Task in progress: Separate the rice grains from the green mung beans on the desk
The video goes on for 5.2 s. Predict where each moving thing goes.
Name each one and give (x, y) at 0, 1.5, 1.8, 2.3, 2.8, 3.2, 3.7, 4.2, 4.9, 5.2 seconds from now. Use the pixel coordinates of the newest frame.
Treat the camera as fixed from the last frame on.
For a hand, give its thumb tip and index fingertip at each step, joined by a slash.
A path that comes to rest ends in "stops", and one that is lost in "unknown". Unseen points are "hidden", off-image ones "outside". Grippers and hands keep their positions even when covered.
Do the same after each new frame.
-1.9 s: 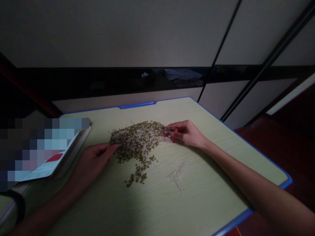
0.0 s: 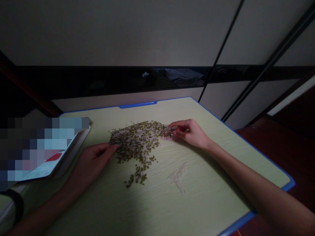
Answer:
clear plastic protractor: (168, 133) (167, 133) (168, 132) (166, 133) (166, 135) (167, 136) (169, 141) (168, 139) (166, 136) (166, 137)
right hand: (174, 133)/(167, 130) (173, 134)/(167, 130) (173, 132)/(167, 128) (172, 134)/(166, 130) (171, 135)/(164, 130) (172, 136)/(165, 133) (175, 140)/(166, 137) (173, 138)/(165, 134) (171, 137)/(163, 131) (170, 137)/(163, 133)

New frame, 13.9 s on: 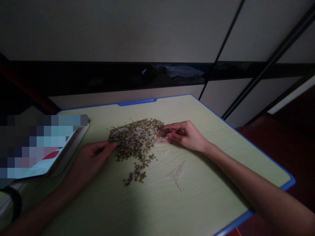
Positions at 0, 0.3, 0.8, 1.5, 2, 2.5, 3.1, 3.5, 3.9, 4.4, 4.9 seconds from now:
clear plastic protractor: (163, 136) (163, 134) (164, 132) (163, 133) (165, 140) (166, 144) (164, 136) (164, 138) (162, 137) (162, 137) (161, 144)
right hand: (169, 136)/(161, 131) (168, 135)/(161, 129) (170, 133)/(163, 127) (168, 134)/(161, 130) (170, 139)/(161, 135) (171, 141)/(162, 139) (169, 135)/(162, 131) (168, 137)/(160, 132) (167, 136)/(159, 131) (166, 137)/(158, 131) (165, 142)/(156, 138)

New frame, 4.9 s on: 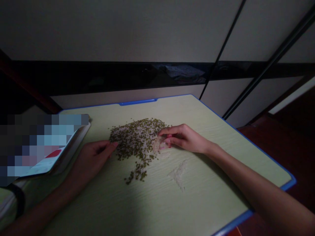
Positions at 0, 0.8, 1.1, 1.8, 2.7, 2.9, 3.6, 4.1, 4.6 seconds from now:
clear plastic protractor: (162, 143) (168, 147) (168, 150) (173, 156) (170, 152) (171, 153) (171, 148) (168, 148) (169, 135)
right hand: (166, 141)/(156, 137) (172, 143)/(164, 140) (172, 147)/(163, 145) (175, 151)/(166, 150) (172, 149)/(164, 147) (173, 150)/(164, 148) (174, 147)/(166, 144) (172, 147)/(164, 143) (172, 136)/(166, 132)

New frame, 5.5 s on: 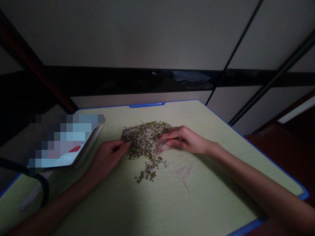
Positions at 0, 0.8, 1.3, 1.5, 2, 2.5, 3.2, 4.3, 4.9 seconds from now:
clear plastic protractor: (164, 144) (170, 147) (173, 150) (174, 151) (177, 153) (176, 153) (173, 147) (173, 155) (178, 157)
right hand: (166, 144)/(158, 145) (173, 146)/(164, 145) (176, 148)/(168, 149) (178, 148)/(170, 149) (180, 152)/(172, 152) (180, 150)/(171, 150) (177, 147)/(169, 144) (177, 152)/(169, 153) (181, 153)/(173, 156)

